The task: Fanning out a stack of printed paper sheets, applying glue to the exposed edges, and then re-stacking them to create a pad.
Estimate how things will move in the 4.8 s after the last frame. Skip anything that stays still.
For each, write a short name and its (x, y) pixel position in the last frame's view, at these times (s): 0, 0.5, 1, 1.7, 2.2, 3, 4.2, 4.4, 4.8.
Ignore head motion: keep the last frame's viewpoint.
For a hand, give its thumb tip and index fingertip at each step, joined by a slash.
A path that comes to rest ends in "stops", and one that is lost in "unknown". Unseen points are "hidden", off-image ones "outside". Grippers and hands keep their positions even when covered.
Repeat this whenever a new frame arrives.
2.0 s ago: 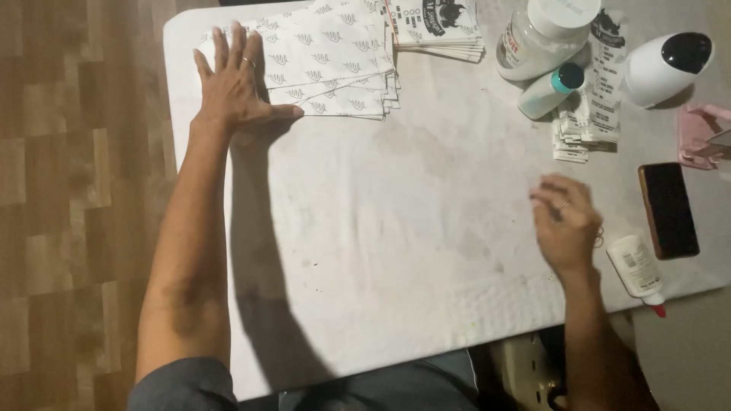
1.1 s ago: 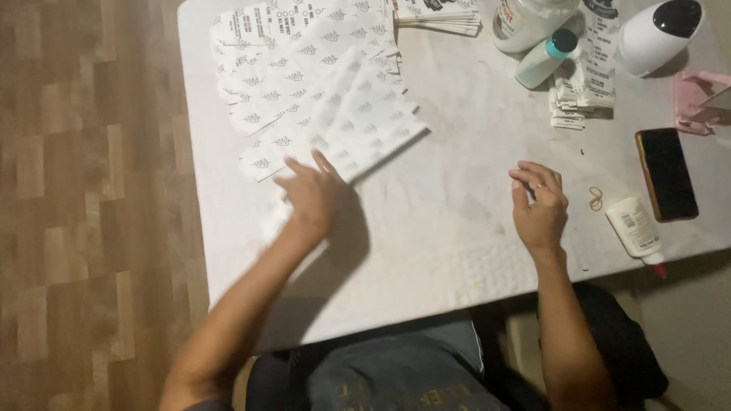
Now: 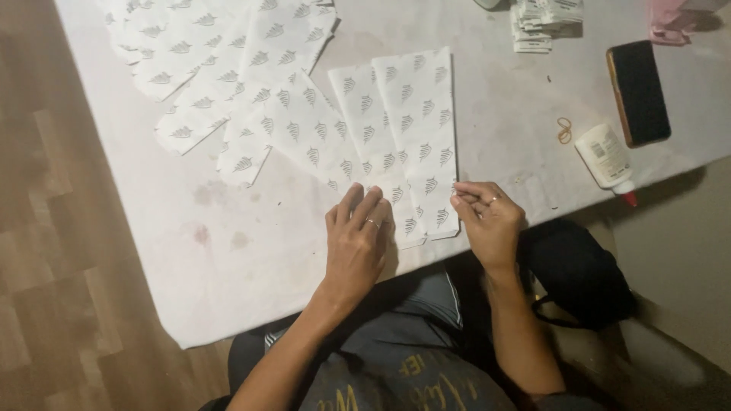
leaf-print paper sheet: (420, 137) (437, 130) (434, 136) (460, 140) (462, 138) (450, 139) (454, 134) (456, 136) (484, 113)
leaf-print paper sheet: (369, 143) (387, 136) (387, 136) (387, 136) (387, 136) (387, 136) (387, 136) (387, 136) (408, 129)
left hand: (385, 221)/(388, 204) (442, 237)/(446, 229) (455, 256)/(452, 240) (464, 249)/(461, 245) (455, 240)/(461, 244) (441, 243)/(463, 213) (438, 242)/(462, 197) (447, 234)/(461, 202) (427, 228)/(436, 198)
right hand: (453, 198)/(458, 185) (457, 234)/(458, 225) (455, 247)/(459, 229) (472, 243)/(473, 240) (472, 238)/(477, 234) (467, 223)/(489, 200) (467, 217)/(476, 195) (472, 215)/(478, 196) (520, 180)/(528, 160)

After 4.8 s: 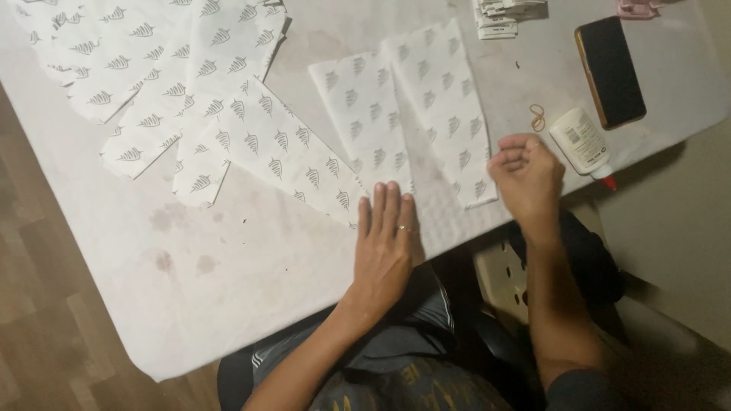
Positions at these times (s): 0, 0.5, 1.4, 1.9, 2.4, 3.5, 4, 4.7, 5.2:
leaf-print paper sheet: (445, 108) (467, 91) stops
leaf-print paper sheet: (368, 131) (396, 116) (399, 105) (400, 104) (418, 95) (422, 109) stops
leaf-print paper sheet: (283, 154) (283, 154) (283, 154) (283, 154) (283, 154) (369, 122) (371, 122) (376, 117) (364, 121)
left hand: (403, 230)/(409, 199) (432, 232)/(427, 207) (431, 206)/(430, 208) (419, 215)/(434, 189) (446, 202)/(453, 172) (413, 202)/(402, 166) (412, 200)/(403, 167) (431, 216)/(415, 215) (403, 216)/(406, 211)
right hand: (496, 171)/(502, 150) (472, 176)/(474, 172) (444, 200)/(449, 201) (466, 192)/(455, 186) (491, 180)/(484, 158) (443, 202)/(441, 178) (432, 220)/(429, 213) (428, 210)/(433, 209) (429, 210)/(428, 205)

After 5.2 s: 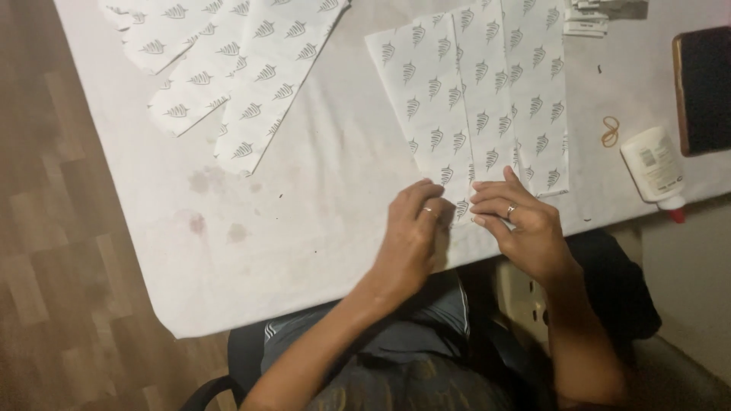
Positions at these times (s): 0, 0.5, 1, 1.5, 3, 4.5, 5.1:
leaf-print paper sheet: (272, 71) (337, 73) (363, 94) (391, 121) (385, 120) (378, 136) (378, 136)
leaf-print paper sheet: (209, 71) (209, 71) (209, 71) (209, 71) (209, 71) (245, 35) (234, 64)
left hand: (443, 218)/(448, 214) (370, 192)/(304, 150) (394, 201)/(396, 171) (429, 237)/(423, 203) (406, 228)/(415, 212) (220, 84)/(172, 72) (213, 105)/(196, 96)
right hand: (471, 215)/(471, 211) (476, 215)/(460, 207) (475, 216)/(457, 205) (477, 216)/(456, 206) (431, 223)/(433, 221) (427, 232)/(419, 222) (427, 233)/(418, 222)

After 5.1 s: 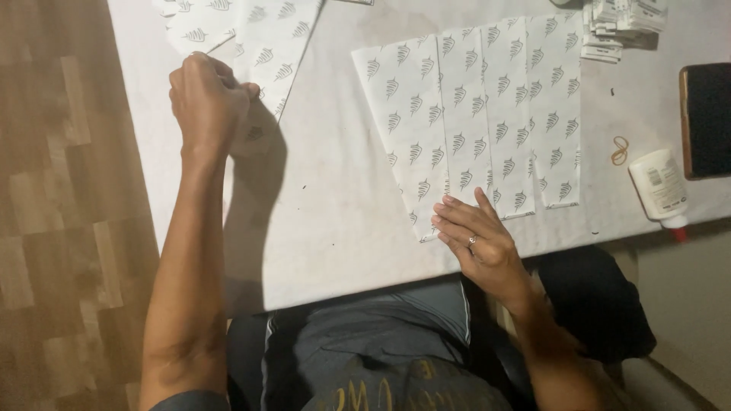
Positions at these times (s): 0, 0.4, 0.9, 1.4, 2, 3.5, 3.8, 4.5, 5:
leaf-print paper sheet: (272, 57) (330, 94) (359, 134) (363, 137) (358, 137) stops
leaf-print paper sheet: (206, 21) (206, 21) (206, 21) (206, 21) (206, 21) (240, 20) (251, 19) (314, 139) (322, 140)
left hand: (243, 95)/(229, 85) (317, 134)/(281, 106) (372, 209)/(364, 190) (372, 210)/(369, 190) (387, 253)/(383, 244) (224, 36)/(202, 13) (223, 26)/(202, 5) (332, 224)/(328, 199) (332, 231)/(325, 201)
right hand: (442, 234)/(435, 222) (439, 233)/(431, 220) (437, 234)/(430, 219) (392, 253)/(394, 242) (392, 252)/(394, 243) (400, 243)/(398, 240) (399, 241)/(398, 238) (399, 241)/(393, 236) (363, 257)/(357, 246)

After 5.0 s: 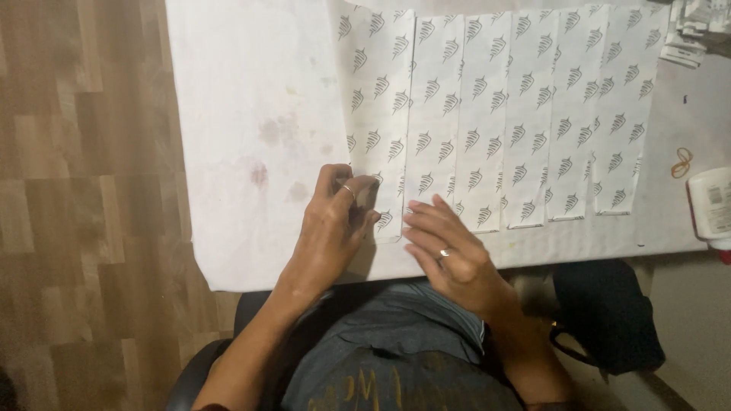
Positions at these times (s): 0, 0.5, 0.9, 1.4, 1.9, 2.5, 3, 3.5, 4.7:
leaf-print paper sheet: (375, 116) (369, 116) (372, 119) (372, 118) (372, 119) (369, 121) (365, 127) (367, 129) (368, 157)
left hand: (373, 215)/(372, 183) (384, 248)/(383, 236) (382, 243)/(381, 236) (384, 245)/(381, 236) (383, 246)/(383, 235) (380, 249)/(382, 239) (391, 261)/(385, 245) (396, 272)/(385, 235) (373, 267)/(376, 262)
right hand: (404, 246)/(401, 234) (388, 244)/(391, 233) (389, 248)/(392, 237) (388, 246)/(392, 239) (387, 249)/(391, 240) (389, 246)/(394, 237) (386, 264)/(392, 244) (387, 276)/(389, 241) (397, 266)/(400, 264)

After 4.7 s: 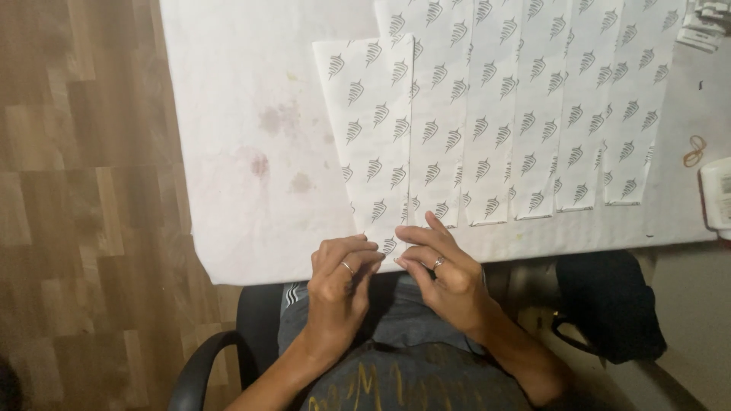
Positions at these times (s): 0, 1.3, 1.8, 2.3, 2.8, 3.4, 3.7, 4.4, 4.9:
leaf-print paper sheet: (370, 146) (374, 114) (376, 124) stops
leaf-print paper sheet: hidden hidden outside outside outside outside (202, 13) (326, 109) (317, 119)
leaf-print sheet with logo and checklist: hidden hidden hidden hidden hidden outside (253, 152) (262, 116) (248, 130)
left hand: (376, 260)/(380, 254) (394, 231)/(394, 209) outside outside outside outside (233, 94)/(197, 55) (285, 181)/(227, 135) (264, 195)/(215, 162)
right hand: (401, 258)/(404, 256) (442, 238)/(440, 222) (401, 234)/(396, 214) (404, 235)/(397, 217) (402, 236)/(395, 215) (334, 2)/outside outside (360, 158)/(377, 129) (352, 173)/(367, 152)

